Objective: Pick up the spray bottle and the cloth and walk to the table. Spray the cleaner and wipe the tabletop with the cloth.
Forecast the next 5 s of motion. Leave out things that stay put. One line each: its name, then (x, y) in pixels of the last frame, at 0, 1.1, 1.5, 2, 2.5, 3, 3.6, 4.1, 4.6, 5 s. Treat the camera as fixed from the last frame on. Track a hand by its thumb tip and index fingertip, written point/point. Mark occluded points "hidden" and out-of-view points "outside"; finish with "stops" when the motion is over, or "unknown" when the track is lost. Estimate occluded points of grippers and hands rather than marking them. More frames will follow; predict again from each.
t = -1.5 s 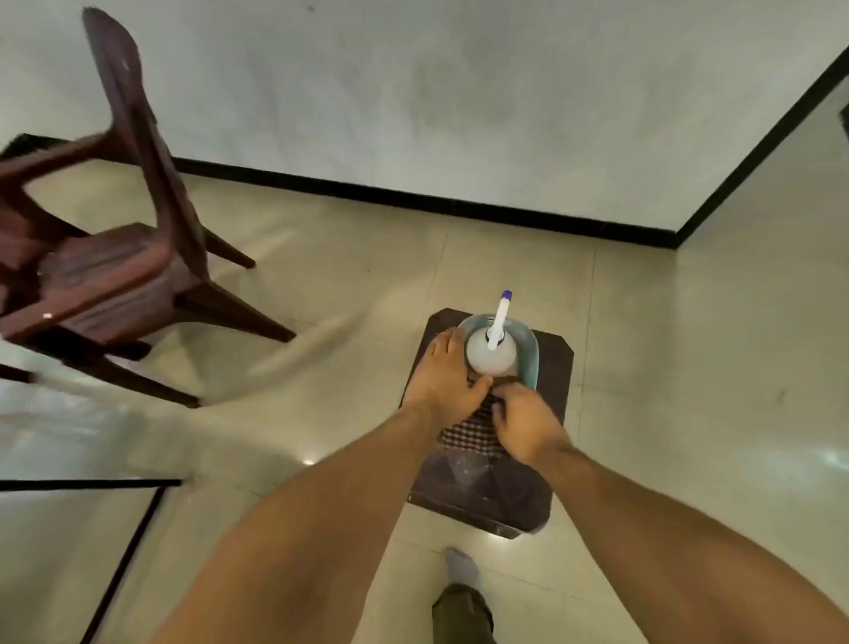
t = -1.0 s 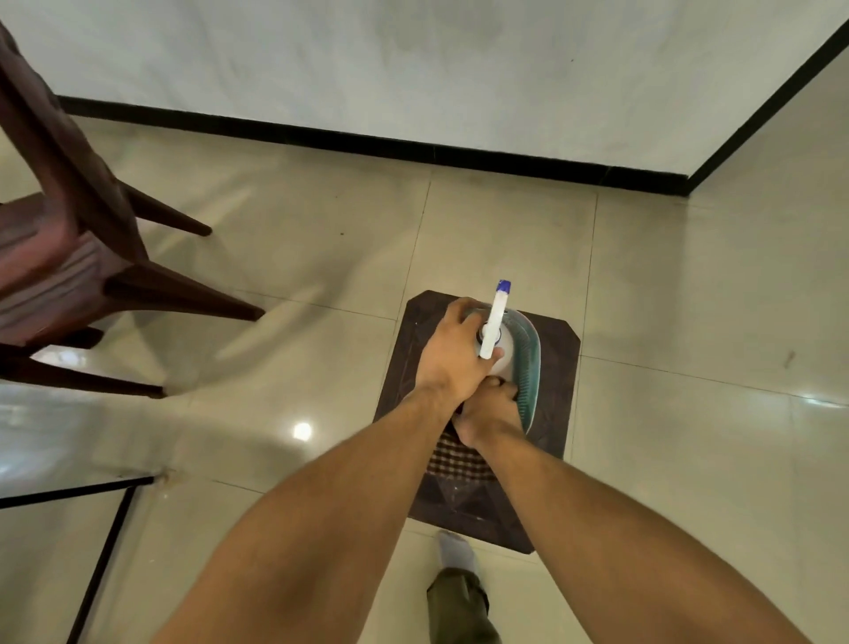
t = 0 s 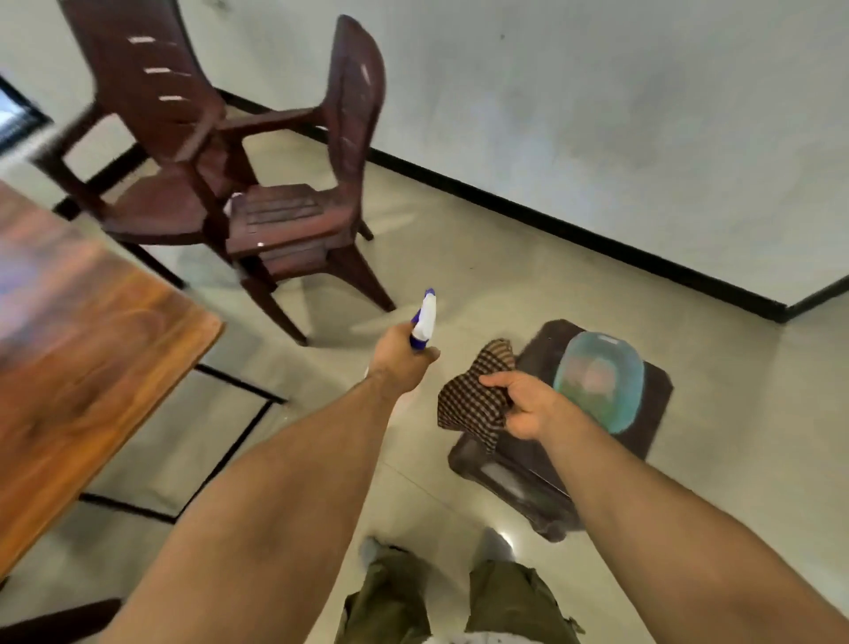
white spray bottle with blue nozzle: (415, 347) (83, 363) (69, 313) (55, 326) (60, 338) (48, 357) (74, 398) (63, 458) (36, 492) outside
brown checkered cloth: (478, 394) (153, 281) (67, 228) (71, 267) (109, 286) (69, 292) (141, 315) (166, 339) (147, 349) (87, 392)
left hand: (428, 359)/(415, 352) (76, 338)/(76, 351) (72, 282)/(74, 300) (52, 293)/(54, 311) (55, 309)/(55, 321) (45, 327)/(44, 338) (78, 364)/(79, 371) (69, 416)/(71, 420) (47, 446)/(46, 463) (10, 472)/(2, 479)
right hand: (471, 383)/(465, 386) (129, 270)/(155, 262) (48, 223)/(55, 216) (60, 273)/(53, 274) (80, 326)/(80, 330) (71, 305)/(50, 310) (133, 343)/(111, 339) (154, 347)/(146, 330) (111, 369)/(121, 342) (62, 432)/(52, 413)

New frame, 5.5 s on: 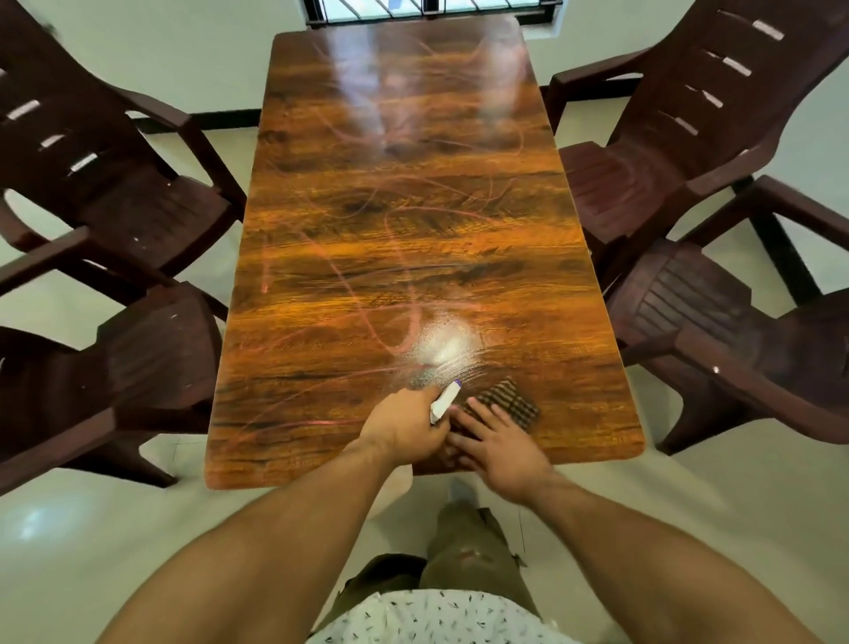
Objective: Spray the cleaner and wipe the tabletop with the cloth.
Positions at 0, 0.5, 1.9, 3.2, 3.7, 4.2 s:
white spray bottle with blue nozzle: (415, 444) (423, 404) (405, 371) (271, 461) (238, 447) (193, 464)
brown checkered cloth: (494, 414) (544, 343) (469, 303) (428, 429) (399, 416) (386, 397)
left hand: (445, 416)/(435, 413) (453, 374)/(441, 371) (429, 337)/(419, 335) (301, 447)/(299, 435) (264, 427)/(256, 420) (220, 432)/(211, 428)
right hand: (461, 451)/(444, 422) (491, 344)/(493, 317) (454, 329)/(446, 312) (400, 449)/(417, 420) (378, 418)/(400, 414) (353, 399)/(387, 381)

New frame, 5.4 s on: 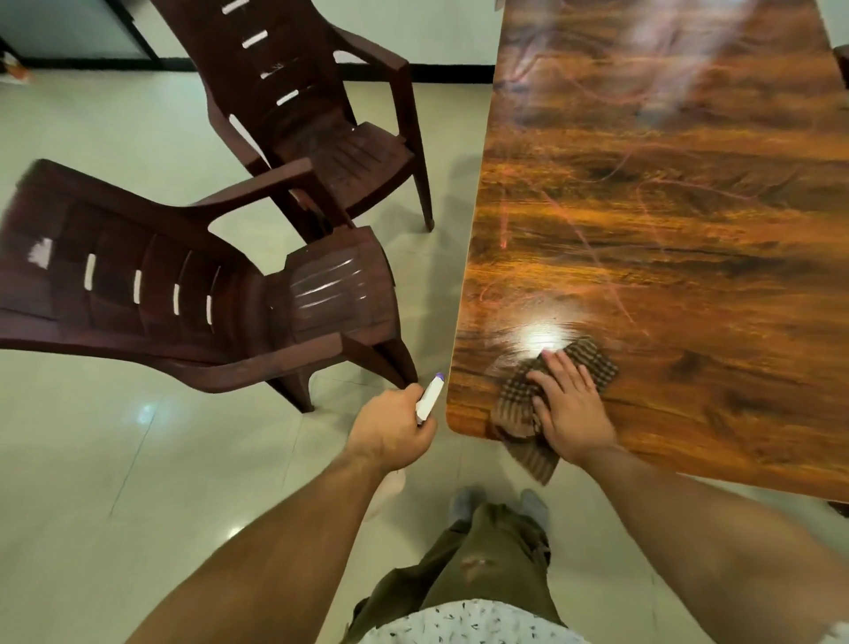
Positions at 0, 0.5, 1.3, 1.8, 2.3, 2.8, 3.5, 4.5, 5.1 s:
white spray bottle with blue nozzle: (405, 438) (409, 425) (421, 297) (454, 251) (476, 203) (495, 190) (536, 198) (590, 155) (539, 140)
brown checkered cloth: (547, 401) (535, 397) (479, 358) (496, 307) (522, 252) (507, 246) (544, 321) (604, 289) (518, 204)
left hand: (431, 410)/(421, 412) (440, 395)/(428, 398) (458, 287)/(451, 285) (490, 249)/(488, 246) (517, 208)/(512, 204) (518, 211)/(523, 213) (558, 223)/(563, 225) (605, 181)/(609, 176) (542, 165)/(548, 163)
right hand: (537, 395)/(534, 375) (541, 408)/(541, 386) (468, 376)/(490, 344) (446, 300)/(477, 285) (490, 244)/(525, 234) (472, 221)/(502, 223) (555, 308)/(585, 338) (607, 254)/(632, 285) (508, 185)/(534, 202)

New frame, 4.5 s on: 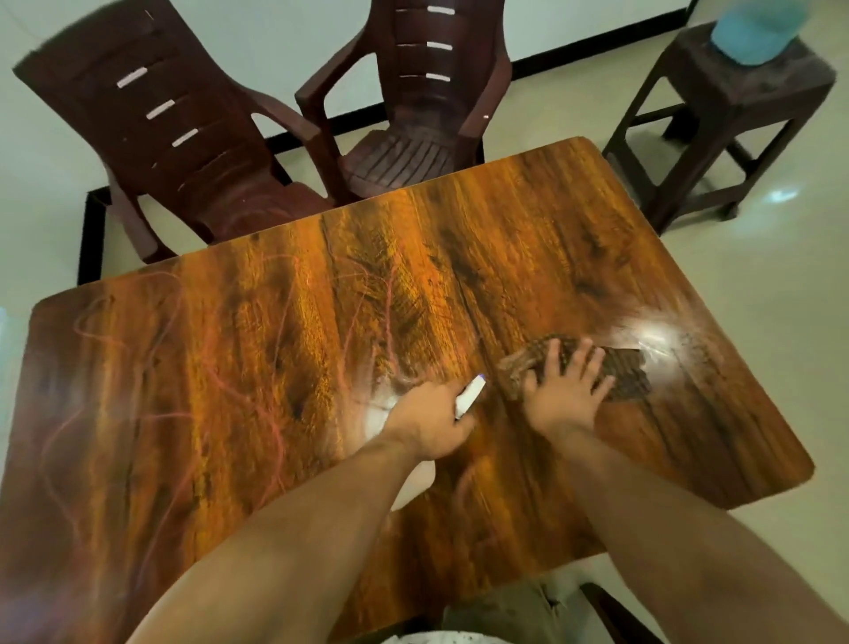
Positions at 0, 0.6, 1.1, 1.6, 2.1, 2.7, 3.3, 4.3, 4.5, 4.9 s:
white spray bottle with blue nozzle: (432, 445) (426, 525) (392, 512) (399, 437) (413, 399) (382, 405) (359, 393) (328, 314) (306, 320) (306, 359)
brown checkered cloth: (573, 372) (520, 512) (494, 520) (549, 367) (510, 311) (477, 292) (411, 306) (367, 223) (349, 224) (416, 238)
left hand: (469, 413)/(457, 411) (475, 503)/(465, 495) (431, 465)/(426, 464) (422, 380)/(420, 390) (426, 346)/(428, 351) (385, 351)/(388, 354) (359, 339)/(364, 347) (316, 262)/(320, 269) (295, 268)/(303, 279) (305, 305)/(312, 308)
right hand: (522, 383)/(544, 349) (493, 542)/(500, 491) (464, 494)/(479, 471) (531, 381)/(531, 327) (497, 323)/(521, 278) (449, 292)/(461, 262) (387, 322)/(380, 290) (353, 233)/(339, 217) (323, 228)/(324, 201) (392, 236)/(396, 213)

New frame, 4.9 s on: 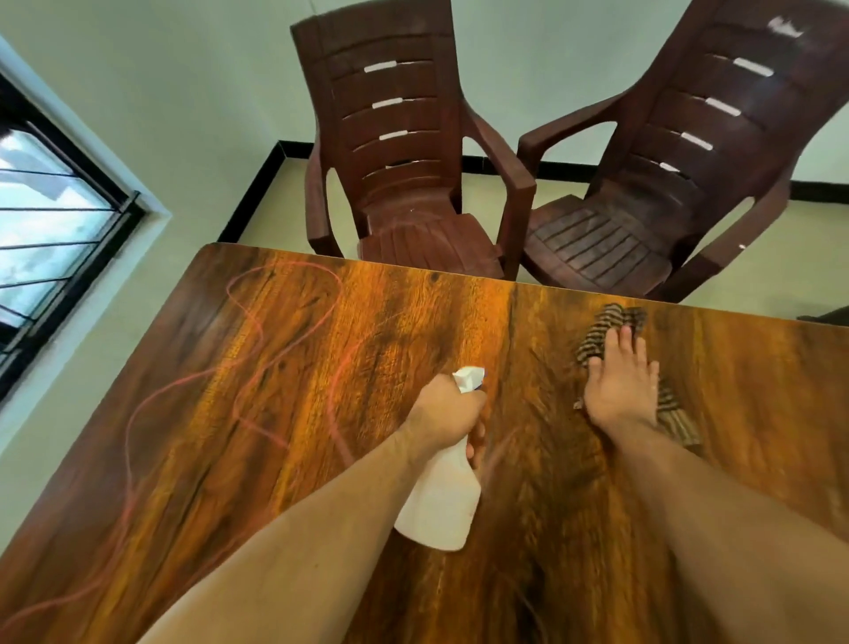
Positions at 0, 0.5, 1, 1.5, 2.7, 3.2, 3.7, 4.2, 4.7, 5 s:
white spray bottle with blue nozzle: (448, 471) (427, 616) outside outside outside outside outside (256, 600) (302, 507) (318, 453)
brown checkered cloth: (630, 374) (606, 508) outside outside outside outside outside (431, 530) (472, 412) (477, 356)
left hand: (473, 402)/(482, 412) (461, 535)/(465, 551) outside outside outside outside outside (312, 525)/(309, 536) (352, 443)/(349, 449) (364, 395)/(359, 404)
right hand: (600, 358)/(614, 329) (536, 505)/(544, 459) outside/(533, 628) outside outside outside outside/(424, 620) (396, 506)/(423, 466) (455, 379)/(483, 358) (444, 333)/(463, 310)

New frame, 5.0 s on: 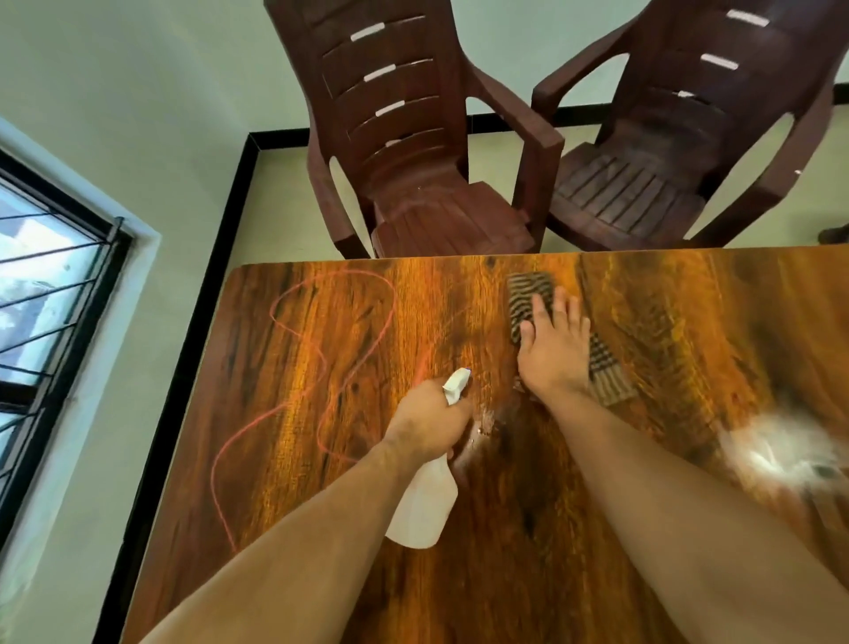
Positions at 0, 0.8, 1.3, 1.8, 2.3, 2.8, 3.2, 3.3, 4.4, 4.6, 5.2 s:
white spray bottle with blue nozzle: (431, 471) (429, 391) (408, 436) (385, 562) outside outside outside outside outside outside outside
brown checkered cloth: (564, 339) (501, 288) (510, 351) (563, 453) (557, 582) outside outside outside outside outside outside
left hand: (462, 402)/(460, 413) (454, 330)/(451, 339) (435, 370)/(432, 379) (412, 481)/(407, 489) (387, 602)/(381, 605) outside outside outside outside outside outside
right hand: (525, 321)/(537, 292) (468, 285)/(473, 251) (488, 345)/(484, 313) (527, 444)/(547, 405) (492, 570)/(508, 518) outside outside outside outside outside/(442, 637) outside/(401, 634)

